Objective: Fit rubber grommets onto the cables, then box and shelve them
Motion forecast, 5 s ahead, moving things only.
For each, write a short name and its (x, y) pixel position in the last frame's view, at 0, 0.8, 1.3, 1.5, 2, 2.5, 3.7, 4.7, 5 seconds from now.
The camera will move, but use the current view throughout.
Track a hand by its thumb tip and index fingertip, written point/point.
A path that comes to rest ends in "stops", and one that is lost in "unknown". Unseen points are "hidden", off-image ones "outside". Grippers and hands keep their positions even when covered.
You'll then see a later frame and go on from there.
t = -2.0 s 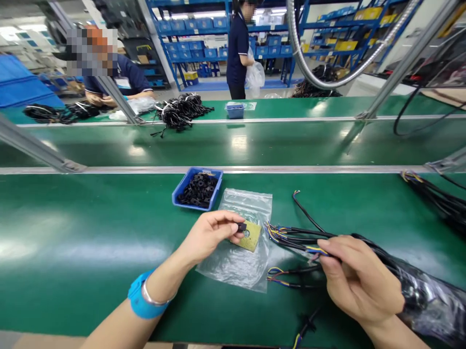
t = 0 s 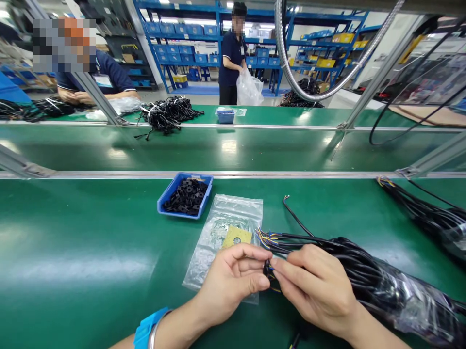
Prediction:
plastic-wrapped bundle of black cables: (379, 283) (389, 282) (379, 276) (382, 278) (389, 284) (382, 278) (385, 284) (381, 286) (383, 291)
black rubber grommet: (268, 267) (297, 256) (303, 270) (304, 276) (295, 255) (301, 269) (300, 266) hidden hidden
left hand: (273, 284)/(267, 259) (297, 260)/(286, 249) (309, 284)/(311, 259) (314, 291)/(316, 267) (297, 255)/(292, 250) (311, 281)/(300, 264) (304, 280)/(294, 247) (294, 325)/(298, 311) outside/(308, 317)
right hand: (281, 271)/(272, 266) (306, 262)/(305, 255) (313, 276)/(307, 281) (312, 278)/(312, 290) (306, 262)/(301, 260) (310, 273)/(311, 285) (310, 264)/(302, 267) (293, 263)/(290, 257) (305, 238)/(297, 230)

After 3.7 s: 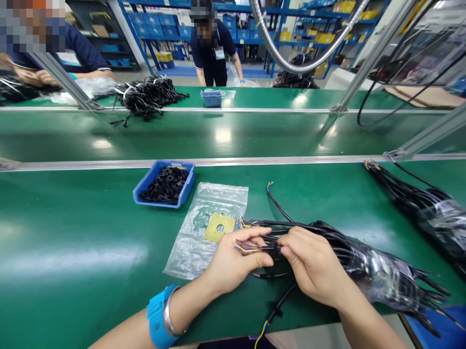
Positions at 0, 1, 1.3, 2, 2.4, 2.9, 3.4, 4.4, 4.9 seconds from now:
plastic-wrapped bundle of black cables: (353, 264) (351, 265) (353, 270) (338, 266) (330, 262) (351, 270) (344, 262) (362, 265) (359, 264)
black rubber grommet: hidden hidden hidden hidden hidden hidden (226, 227) (243, 240) (241, 242)
left hand: (278, 264)/(272, 233) (269, 304)/(273, 291) (273, 325)/(282, 296) (253, 243)/(250, 247) (203, 204)/(206, 209) (170, 187)/(175, 180) (222, 230)/(226, 231) (244, 244)/(247, 229) (241, 253)/(242, 231)
right hand: (284, 248)/(277, 252) (274, 247)/(270, 242) (286, 223)/(279, 216) (261, 239)/(258, 238) (260, 239)/(257, 230) (277, 232)/(272, 224) (274, 235)/(269, 228) (267, 248)/(256, 241) (262, 247)/(252, 241)

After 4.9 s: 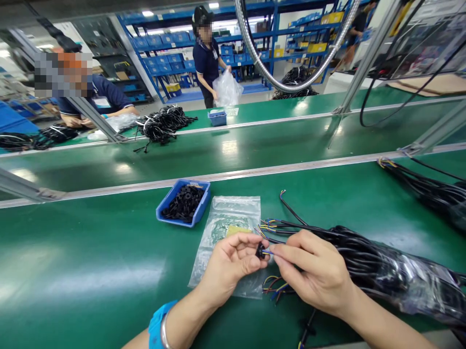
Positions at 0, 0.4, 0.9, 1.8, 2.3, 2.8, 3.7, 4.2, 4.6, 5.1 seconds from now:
plastic-wrapped bundle of black cables: (382, 267) (383, 266) (382, 265) (379, 262) (374, 260) (370, 262) (378, 265) (375, 268) (375, 269) (378, 272)
black rubber grommet: (261, 251) (268, 253) (285, 247) (283, 252) (292, 259) (289, 249) (288, 254) (289, 262) (289, 278) hidden
left hand: (263, 261)/(261, 240) (272, 266)/(264, 241) (291, 255)/(282, 239) (288, 253)/(285, 251) (298, 269)/(292, 251) (296, 255)/(290, 245) (290, 261)/(283, 247) (283, 265)/(288, 259) (291, 303)/(295, 291) (303, 332)/(304, 309)
right hand: (281, 254)/(271, 249) (287, 257)/(285, 242) (297, 253)/(296, 253) (294, 255)/(291, 258) (300, 261)/(307, 274) (296, 254)/(294, 257) (299, 254)/(296, 261) (296, 260)/(297, 269) (305, 252)/(297, 251) (332, 254)/(324, 219)

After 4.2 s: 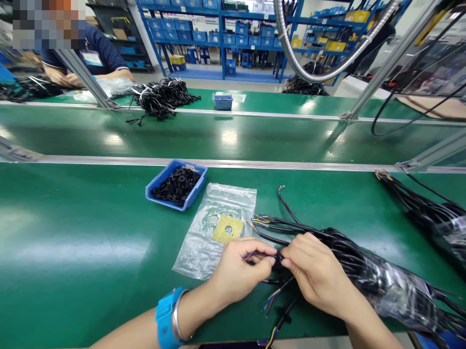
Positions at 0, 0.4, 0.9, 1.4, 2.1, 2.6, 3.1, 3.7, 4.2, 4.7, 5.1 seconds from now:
plastic-wrapped bundle of black cables: (364, 273) (365, 275) (365, 278) (381, 295) (359, 265) (379, 277) (374, 280) (370, 276) (368, 277) (363, 275) (353, 270)
black rubber grommet: (279, 258) (276, 273) hidden hidden hidden hidden hidden hidden hidden hidden hidden
left hand: (272, 260)/(277, 255) (275, 298)/(280, 286) (286, 328)/(288, 305) (342, 242)/(333, 244) (292, 229)/(284, 229) (289, 270)/(274, 229) (253, 264)/(251, 250) (266, 336)/(274, 306) (259, 320)/(269, 298) (261, 304)/(261, 288) (242, 297)/(251, 296)
right hand: (286, 257)/(285, 266) (298, 251)/(289, 248) (321, 255)/(317, 220) (403, 316)/(383, 263) (356, 278)/(368, 241) (306, 256)/(300, 250) (315, 265)/(315, 273) (296, 245)/(289, 239) (297, 246)/(290, 231) (265, 286)/(264, 287) (265, 296)/(264, 297)

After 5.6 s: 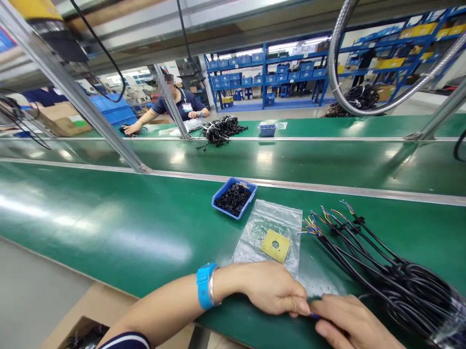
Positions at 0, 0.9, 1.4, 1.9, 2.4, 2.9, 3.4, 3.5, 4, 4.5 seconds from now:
plastic-wrapped bundle of black cables: (433, 305) (441, 307) (452, 314) (465, 314) (463, 313) (459, 310) (465, 311) (464, 312) outside (461, 314)
black rubber grommet: hidden hidden (278, 241) (292, 251) (302, 263) (299, 263) (301, 266) (302, 267) (306, 273) (321, 288)
left hand: (309, 314)/(290, 320) (235, 199)/(233, 196) (274, 240)/(273, 242) (291, 252)/(289, 256) (301, 258)/(287, 263) (300, 263)/(293, 257) (301, 274)/(297, 260) (302, 273)/(298, 261) (308, 283)/(299, 264) (323, 295)/(313, 276)
right hand: (323, 327)/(314, 323) (314, 317)/(307, 317) (314, 314)/(311, 317) (329, 312)/(319, 303) (317, 278)/(312, 287) (317, 277)/(308, 282) (320, 278)/(313, 280) (320, 278)/(312, 279) (319, 290)/(313, 278) (327, 299)/(325, 292)

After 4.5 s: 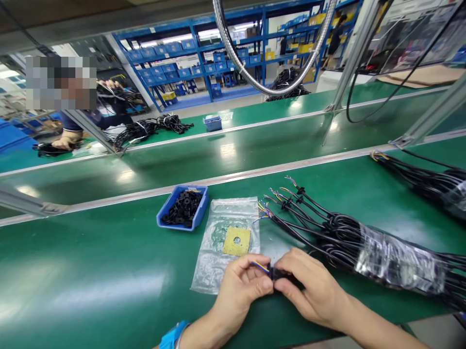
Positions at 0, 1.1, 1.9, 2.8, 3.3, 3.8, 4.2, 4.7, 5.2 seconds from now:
plastic-wrapped bundle of black cables: (364, 250) (355, 244) (357, 250) (359, 248) (356, 247) (358, 247) (359, 248) (365, 254) (361, 252)
black rubber grommet: (274, 273) (281, 281) (281, 280) (278, 277) (282, 282) (286, 285) (291, 298) (294, 304) hidden
left hand: (274, 282)/(267, 264) (281, 289)/(284, 274) (287, 292)/(282, 271) (279, 293)/(273, 256) (288, 297)/(281, 277) (279, 293)/(289, 277) outside/(298, 306) (220, 237)/(227, 231) (189, 208)/(187, 210)
right hand: (281, 281)/(278, 275) (288, 285)/(292, 297) (291, 281)/(290, 288) (287, 278)/(284, 284) (290, 284)/(287, 289) (290, 284)/(297, 297) (296, 288)/(288, 293) (296, 248)/(292, 248) (256, 284)/(260, 284)

